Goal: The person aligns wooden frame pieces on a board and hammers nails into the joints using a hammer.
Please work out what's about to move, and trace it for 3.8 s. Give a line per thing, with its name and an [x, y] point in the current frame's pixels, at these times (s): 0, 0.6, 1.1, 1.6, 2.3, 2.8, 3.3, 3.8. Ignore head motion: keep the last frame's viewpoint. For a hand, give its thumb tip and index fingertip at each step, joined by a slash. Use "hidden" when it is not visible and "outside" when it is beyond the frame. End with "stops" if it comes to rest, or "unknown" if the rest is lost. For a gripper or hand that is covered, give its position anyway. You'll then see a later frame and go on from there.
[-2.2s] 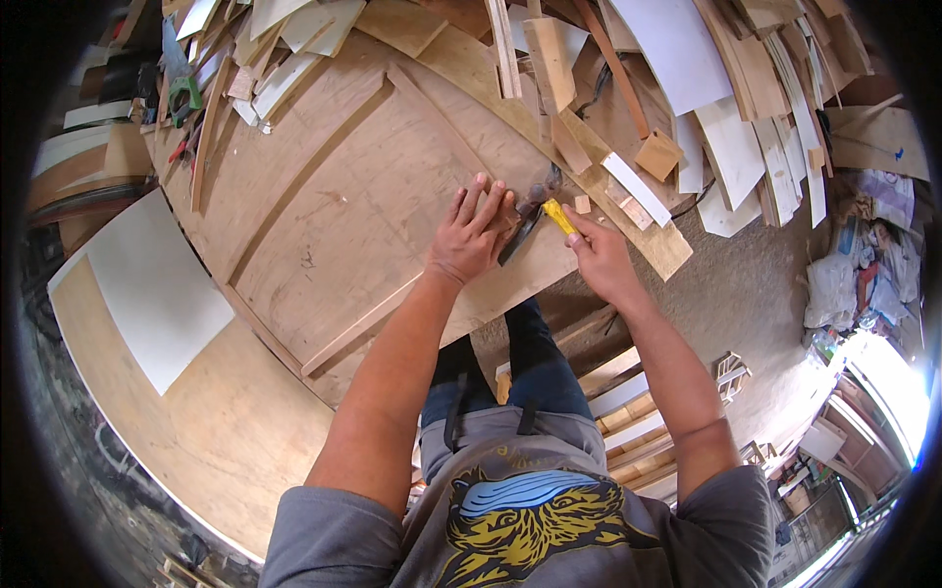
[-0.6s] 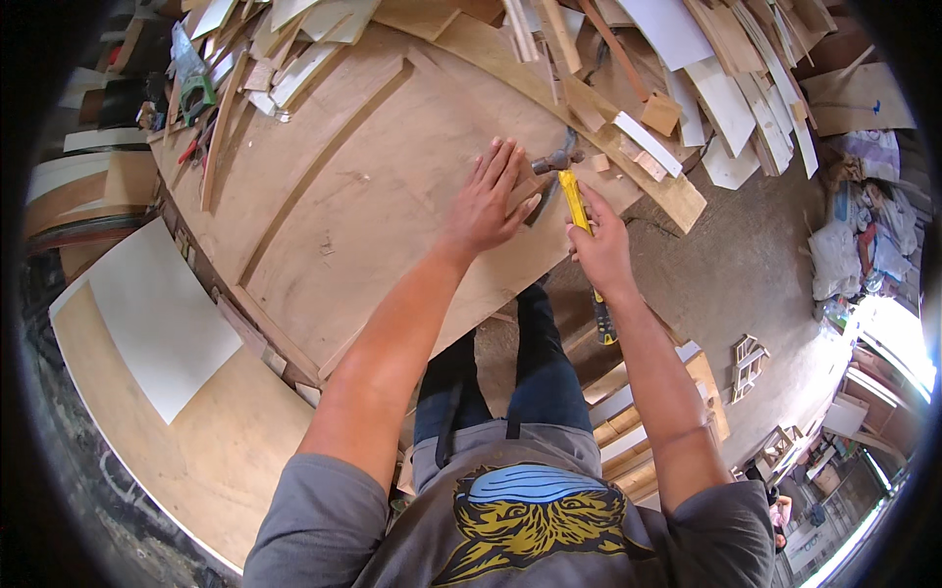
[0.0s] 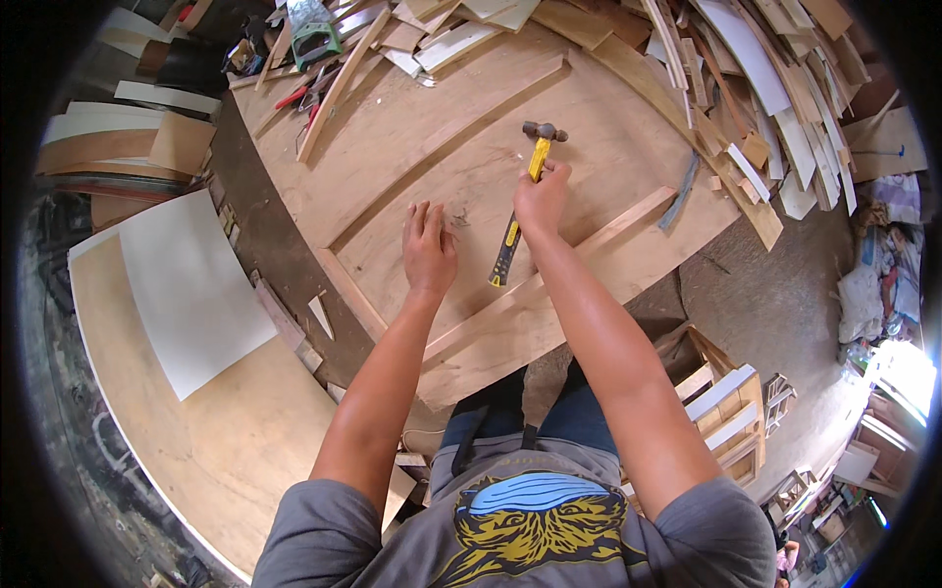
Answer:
rectangular wooden frame: [527, 291] [527, 291] [527, 291] [527, 291] [546, 257] [556, 256] [562, 257] [569, 258]
small metal nail: hidden hidden [453, 217] [657, 230] [659, 197] stops
left hand: [448, 227]/[439, 204] [446, 237]/[448, 216] [442, 232]/[439, 212] [556, 204]/[563, 176] [643, 192]/[659, 174] [641, 188]/[657, 173] [643, 190]/[658, 177] [644, 193]/[661, 180]
right hand: [525, 173]/[546, 162] [470, 216]/[468, 210] [463, 210]/[464, 208] [647, 214]/[645, 212] [662, 202]/[663, 203] stops

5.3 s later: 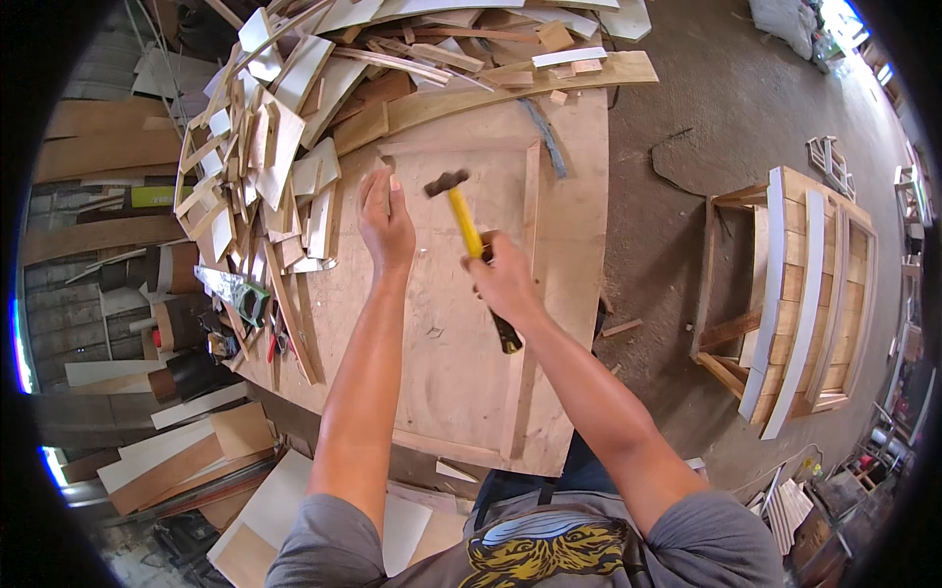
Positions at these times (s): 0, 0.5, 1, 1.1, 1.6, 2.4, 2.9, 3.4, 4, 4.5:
yellow-handled hammer: [475, 250] [607, 216] [625, 190] [630, 185] [628, 159] [620, 165] [624, 168] [625, 171] [604, 206] [579, 225]
dark grey flat strip: [546, 137] [546, 137] [553, 156] [555, 148] [544, 50] [575, 66] [561, 101] stops
long pale wooden plank: [493, 90] [493, 90] [493, 90] [493, 90] [493, 90] [536, 85] [536, 84] [533, 83] [525, 72] [487, 84]
left hand: [403, 185]/[397, 171] [524, 150]/[512, 137] [544, 122]/[522, 124] [545, 116]/[527, 125] [529, 78]/[522, 81] [539, 100]/[555, 92] [541, 100]/[542, 86] [537, 91]/[538, 55] [537, 90]/[526, 57] [528, 171]/[520, 139]
right hand: [469, 258]/[480, 243] [592, 228]/[607, 213] [606, 203]/[619, 187] [611, 198]/[623, 182] [608, 173]/[621, 158] [603, 181]/[614, 167] [606, 184]/[617, 169] [608, 186]/[619, 172] [587, 225]/[596, 206] [564, 243]/[577, 218]

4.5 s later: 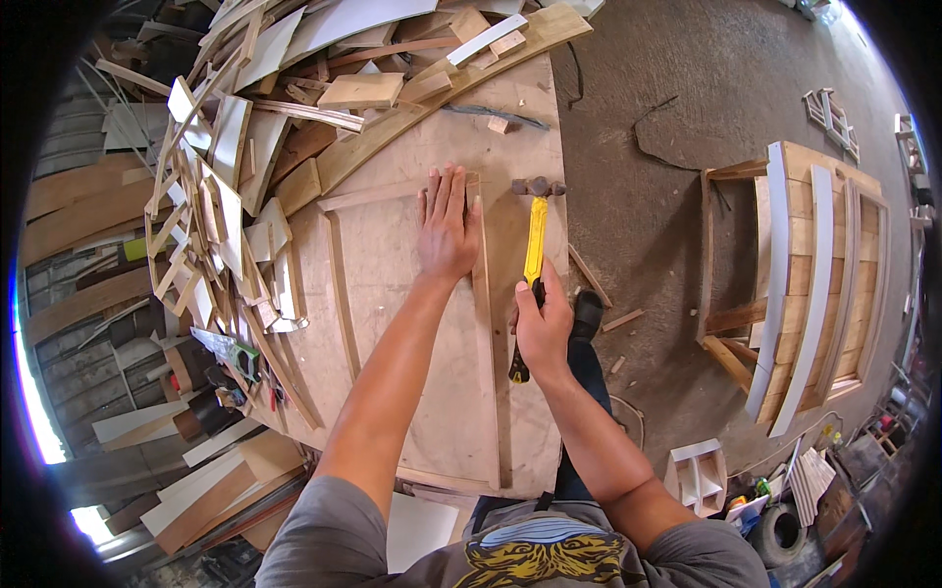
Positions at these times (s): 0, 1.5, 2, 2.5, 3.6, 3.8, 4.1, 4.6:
yellow-handled hammer: [531, 270] [509, 269] [510, 268] [506, 265] [511, 268] stops
right hand: [522, 284]/[535, 252] [491, 283]/[510, 258] [495, 278]/[516, 250] [494, 275]/[515, 245] [492, 272]/[507, 245] [492, 274]/[507, 250] [495, 271]/[512, 246] [499, 268]/[510, 246]

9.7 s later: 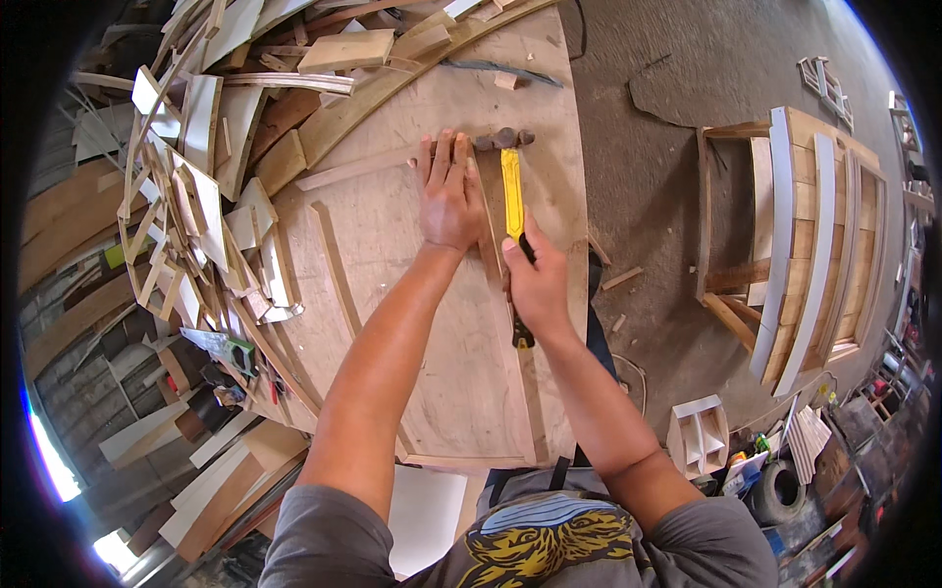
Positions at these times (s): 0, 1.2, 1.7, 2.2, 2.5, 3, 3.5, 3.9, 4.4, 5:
yellow-handled hammer: [515, 231] [553, 216] [554, 221] [541, 234] [529, 237] [525, 234] [505, 231] [515, 231] [506, 230] [508, 228]
rectangular wooden frame: [500, 295] [497, 295] [497, 299] [490, 296] [487, 299] [485, 295] stops
left hand: [469, 169]/[463, 138] [479, 167]/[441, 130] [461, 92]/[459, 78] [461, 88]/[446, 62] [454, 92]/[442, 65] [452, 94]/[443, 66] [449, 94]/[439, 67] [448, 92]/[436, 67] [450, 92]/[440, 69] [444, 91]/[438, 75]
right hand: [516, 242]/[525, 212] [544, 227]/[555, 194] [542, 230]/[551, 200] [533, 254]/[552, 213] [520, 265]/[535, 223] [516, 291]/[532, 250] [499, 288]/[518, 248] stops

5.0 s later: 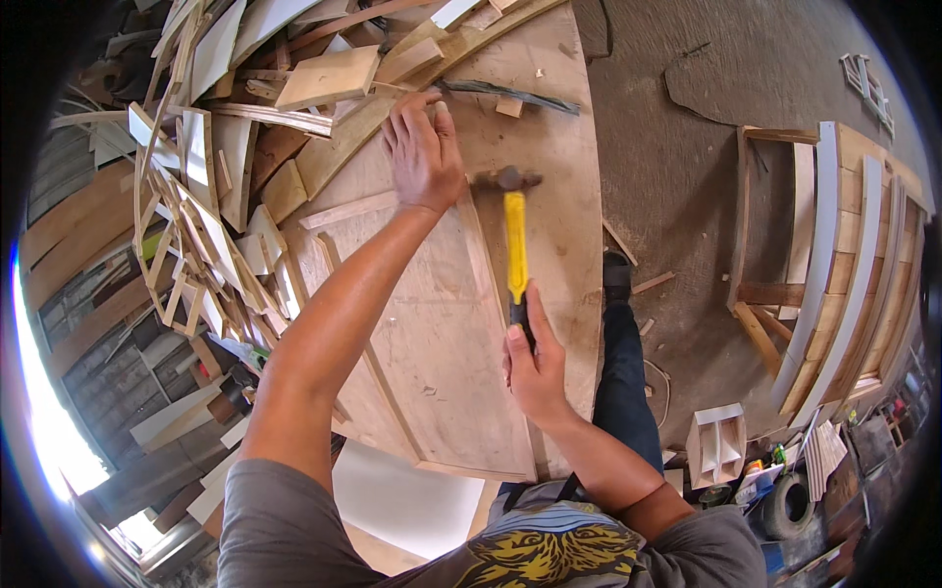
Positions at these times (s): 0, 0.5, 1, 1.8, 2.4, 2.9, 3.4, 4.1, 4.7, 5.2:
yellow-handled hammer: [517, 270] [515, 272] [509, 271] [520, 271] [554, 231] stops
rectangular wooden frame: [493, 323] [489, 324] [488, 324] [488, 324] [505, 345] [505, 345] [545, 341] [534, 356] [528, 359] [537, 354]
left hand: [444, 112]/[435, 93] [442, 112]/[433, 97] [439, 114]/[428, 102] [437, 115]/[427, 105] [414, 121]/[413, 115] [341, 383]/[334, 374] [421, 444]/[428, 437] [441, 438]/[435, 437] [444, 437]/[436, 436] [437, 433]/[429, 433]
right hand: [513, 330]/[538, 285] [515, 332]/[537, 287] [511, 327]/[532, 281] [512, 330]/[527, 284] [553, 283]/[573, 239] [522, 346]/[520, 311] [506, 354]/[529, 317] [423, 436]/[410, 438] [431, 432]/[426, 438] [428, 430]/[418, 434]

